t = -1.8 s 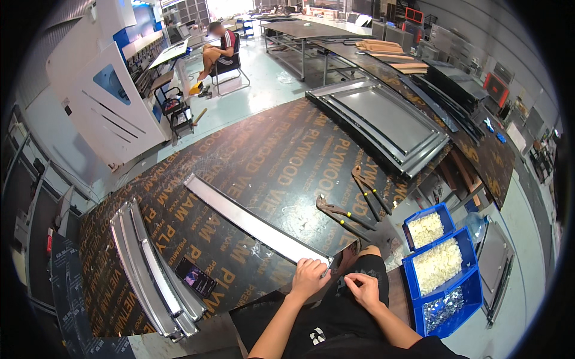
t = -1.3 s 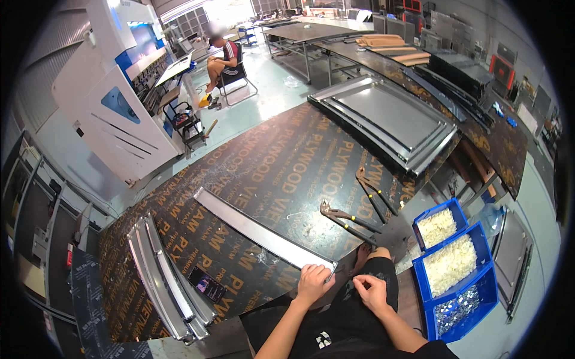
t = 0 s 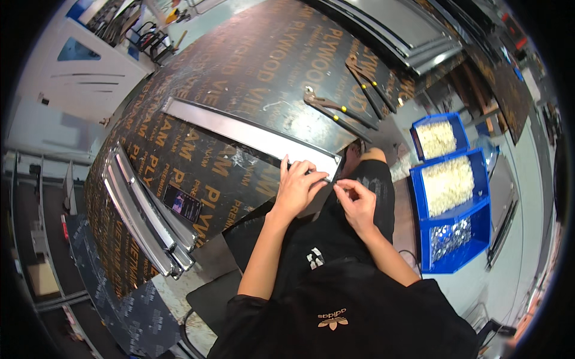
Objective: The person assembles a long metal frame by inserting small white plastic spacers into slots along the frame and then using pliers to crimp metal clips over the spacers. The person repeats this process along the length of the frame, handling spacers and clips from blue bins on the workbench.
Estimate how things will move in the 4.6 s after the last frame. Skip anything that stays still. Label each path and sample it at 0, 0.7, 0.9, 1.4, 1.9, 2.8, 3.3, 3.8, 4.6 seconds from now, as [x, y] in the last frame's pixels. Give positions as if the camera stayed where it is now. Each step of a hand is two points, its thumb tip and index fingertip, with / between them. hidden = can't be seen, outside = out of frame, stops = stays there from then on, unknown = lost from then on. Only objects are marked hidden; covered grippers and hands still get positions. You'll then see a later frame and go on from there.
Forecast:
long silver metal frame: [253, 137] [266, 134] [265, 134] [266, 136] [267, 136] [261, 142] [255, 135] [248, 139] [246, 137]
pliers with black and yellow handles: [336, 112] [336, 112] [336, 112] [336, 112] [336, 112] [336, 112] [326, 105] [396, 150] [382, 175]
small metal clip: [331, 183] [345, 180] [346, 179] [348, 181] [348, 182] hidden hidden hidden hidden
left hand: [322, 184]/[324, 176] [337, 182]/[340, 172] [339, 181]/[341, 171] [342, 182]/[344, 172] [343, 184]/[344, 174] [350, 197]/[339, 188] [341, 185]/[333, 177] [345, 159]/[340, 154] [346, 161]/[336, 148]
right hand: [337, 188]/[339, 184] [348, 186]/[350, 182] [349, 185]/[352, 181] [352, 188]/[354, 183] [351, 186]/[354, 183] [352, 194]/[359, 184] [324, 120]/[337, 98] [387, 144]/[381, 143] [366, 173]/[374, 182]

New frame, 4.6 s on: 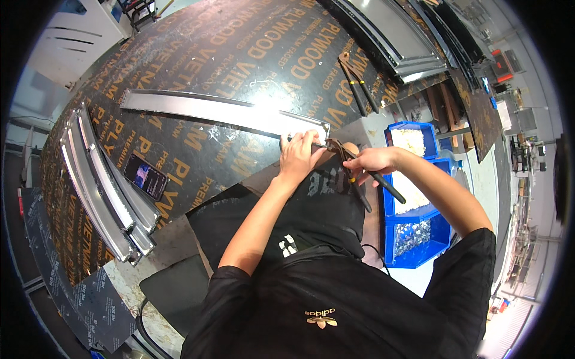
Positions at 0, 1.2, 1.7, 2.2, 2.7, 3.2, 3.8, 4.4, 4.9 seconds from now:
long silver metal frame: [225, 111] [226, 112] [226, 113] [228, 111] [228, 110] [229, 111] [248, 93] [249, 85] [235, 112]
pliers with black and yellow handles: [358, 169] [360, 163] [358, 163] [358, 164] [359, 164] [363, 163] [353, 161] stops
left hand: [323, 150]/[316, 136] [321, 150]/[314, 138] [320, 150]/[314, 140] [318, 151]/[314, 141] [315, 151]/[315, 142] [321, 153]/[319, 142] [327, 140]/[328, 123] [329, 137]/[324, 116] [325, 168]/[311, 156]
right hand: [342, 164]/[348, 175] [340, 157]/[350, 171] [335, 156]/[347, 171] [336, 156]/[345, 172] [338, 159]/[345, 170] [358, 160]/[347, 160] [349, 159]/[345, 159] stops

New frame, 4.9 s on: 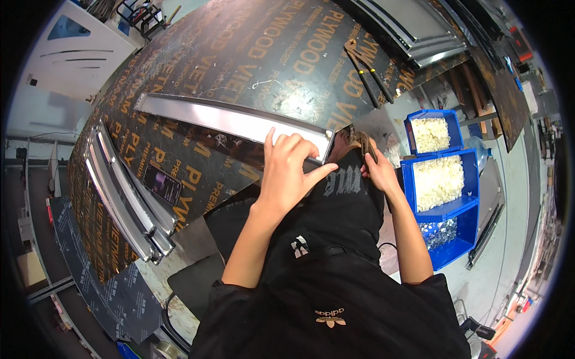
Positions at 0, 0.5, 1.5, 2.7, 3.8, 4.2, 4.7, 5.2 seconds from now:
long silver metal frame: [232, 120] [232, 134] [234, 134] [229, 128] [222, 133] [202, 140] [209, 175] [226, 112]
pliers with black and yellow handles: [369, 153] [372, 155] [372, 154] [373, 150] [377, 149] [308, 92] [305, 86] [305, 86]
left hand: [330, 170]/[313, 158] [318, 182]/[309, 175] [317, 184]/[311, 175] [313, 180]/[316, 166] [308, 183]/[309, 182] [287, 203]/[272, 189] [200, 300]/[196, 265] [193, 205]/[223, 203]
right hand: [367, 154]/[364, 153] [368, 153]/[365, 154] [369, 152]/[364, 155] [369, 151]/[366, 155] [372, 141]/[368, 143] [316, 101]/[315, 74] [287, 101]/[254, 53] [306, 172]/[318, 142]

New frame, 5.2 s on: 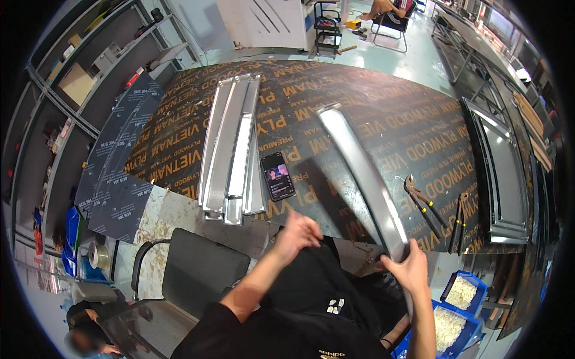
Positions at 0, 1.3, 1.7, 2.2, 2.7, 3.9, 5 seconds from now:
long silver metal frame: [370, 178] [361, 192] [360, 184] [369, 185] [370, 184] [371, 190] [361, 196]
small white plastic spacer: hidden hidden hidden hidden [420, 280] [357, 265] hidden
left hand: [290, 213]/[312, 232] [339, 265]/[341, 268] [339, 256]/[342, 262] [353, 258]/[347, 277] [363, 279]/[352, 276] [356, 268]/[357, 265] [345, 273]/[343, 270]
right hand: [386, 261]/[406, 248] [470, 306]/[467, 305] [453, 282]/[459, 276] [466, 283]/[467, 286] [420, 283]/[423, 280] [367, 272]/[368, 265] [351, 272]/[350, 264]

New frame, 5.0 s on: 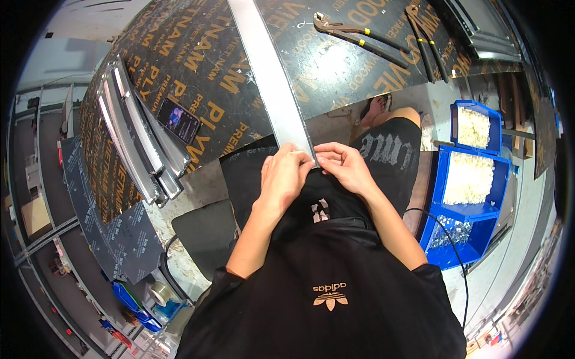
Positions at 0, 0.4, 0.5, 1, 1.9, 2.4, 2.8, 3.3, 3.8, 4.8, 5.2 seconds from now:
long silver metal frame: [271, 72] [270, 76] [270, 75] [261, 58] [290, 45] [292, 49] [293, 65] [295, 66] [292, 51] [295, 56] [294, 57]
left hand: [310, 166]/[308, 163] [305, 170]/[302, 166] [307, 173]/[302, 168] [310, 168]/[301, 151] [286, 156]/[277, 153] [290, 160]/[280, 152] [298, 163]/[289, 156] [296, 163]/[288, 152] [286, 160]/[278, 155] [302, 162]/[294, 155] [305, 163]/[296, 156]
right hand: [318, 160]/[313, 150] [311, 163]/[308, 154] [311, 163]/[307, 154] [291, 154]/[294, 159] [489, 162]/[483, 160] [447, 180]/[452, 178] [453, 178]/[455, 177] [458, 180]/[462, 177] [453, 175]/[457, 171] [480, 132]/[483, 127] [464, 134]/[469, 130]

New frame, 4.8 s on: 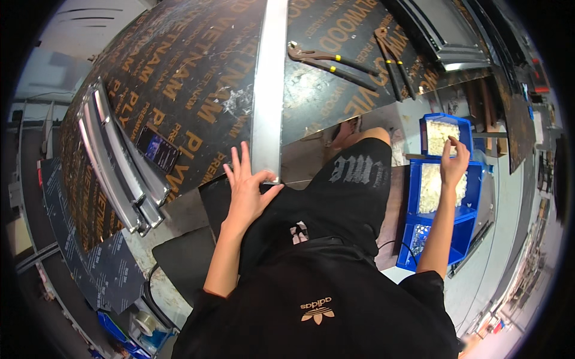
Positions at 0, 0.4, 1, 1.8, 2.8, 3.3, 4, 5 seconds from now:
long silver metal frame: [269, 85] [268, 85] [271, 79] [268, 73] [266, 74] [265, 80] [266, 78] [267, 69]
left hand: [278, 188]/[270, 182] [281, 189]/[272, 182] [281, 188]/[271, 183] [291, 181]/[281, 178] [286, 178]/[276, 175] [289, 179]/[279, 175] [289, 179]/[279, 176] [275, 180]/[268, 170]
right hand: [450, 141]/[453, 136] [435, 145]/[440, 140] [454, 144]/[459, 139] [428, 176]/[431, 175] [456, 164]/[453, 158] [322, 130]/[316, 131] [282, 163]/[279, 161] [283, 180]/[278, 167]

